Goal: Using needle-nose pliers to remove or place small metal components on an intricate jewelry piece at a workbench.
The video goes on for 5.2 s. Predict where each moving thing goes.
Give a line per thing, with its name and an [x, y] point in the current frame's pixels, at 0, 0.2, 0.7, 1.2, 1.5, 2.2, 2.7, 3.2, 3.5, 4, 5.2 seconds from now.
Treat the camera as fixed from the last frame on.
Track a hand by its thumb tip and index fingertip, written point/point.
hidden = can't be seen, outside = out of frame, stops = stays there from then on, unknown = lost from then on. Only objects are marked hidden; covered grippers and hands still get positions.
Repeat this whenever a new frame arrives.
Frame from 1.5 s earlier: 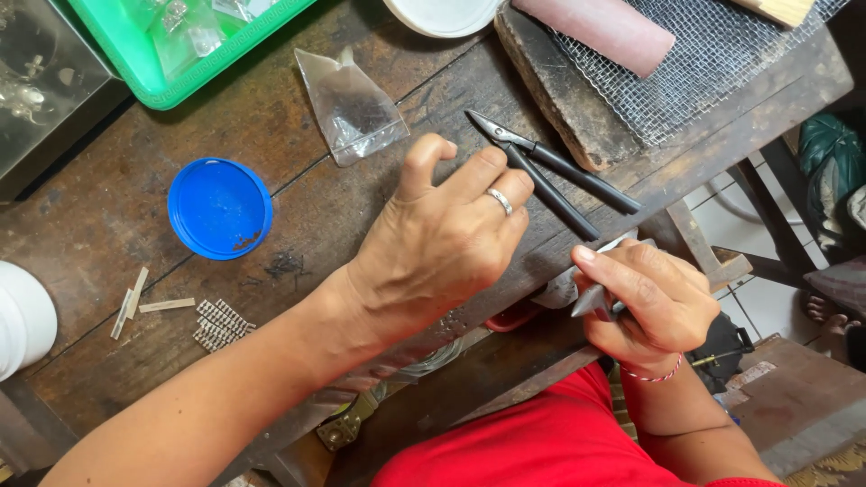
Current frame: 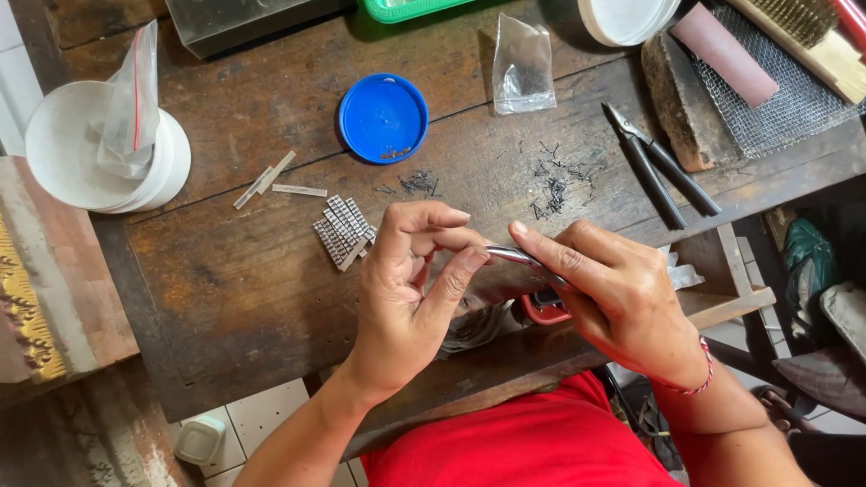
silver needle-nose pliers: [530, 264] [528, 263] [535, 269] [526, 262] [529, 262] [551, 270] [553, 275] [560, 274] [560, 276] [554, 281] [561, 267]
left hand: [478, 255]/[457, 226] [471, 250]/[448, 224] [490, 261]/[487, 255] [481, 260]/[483, 257] [497, 263]/[485, 240] [481, 260]/[478, 248] [489, 259]/[477, 248] [494, 260]/[481, 246] [498, 263]/[482, 250] [490, 265]/[480, 258] [474, 256]/[472, 253]
right hand: [560, 261]/[519, 230] [554, 263]/[518, 231] [539, 275]/[511, 235] [548, 260]/[516, 231] [538, 263]/[520, 227] [558, 273]/[524, 230] [553, 289]/[510, 250] [561, 281]/[520, 243] [561, 284]/[518, 246] [555, 288]/[512, 252] [560, 267]/[531, 230]

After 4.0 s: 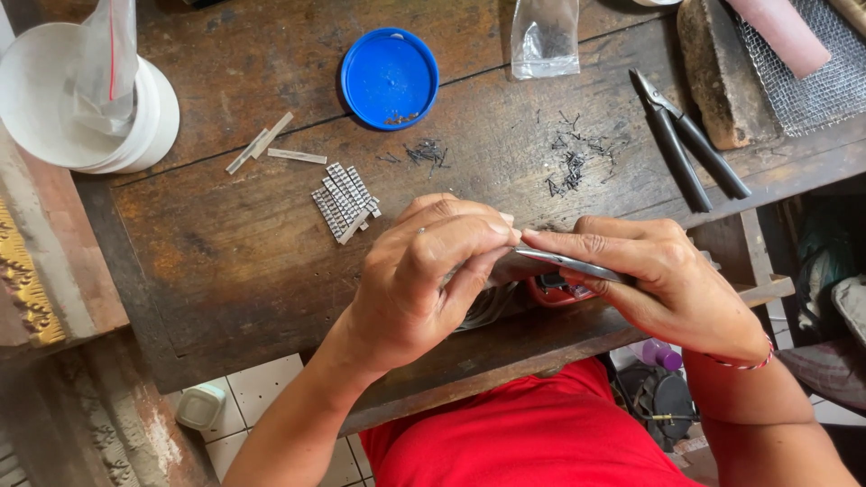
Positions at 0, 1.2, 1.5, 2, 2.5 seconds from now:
silver needle-nose pliers: [570, 264] [578, 248] [552, 234] [538, 242] [558, 256]
left hand: [503, 244]/[494, 236] [486, 233]/[485, 230] [480, 231]/[479, 219] [483, 234]/[451, 212] [485, 239]/[484, 236]
right hand: [569, 271]/[526, 231] [576, 249]/[547, 207] [570, 221]/[542, 193] [568, 239]/[523, 206] [549, 268]/[516, 220]

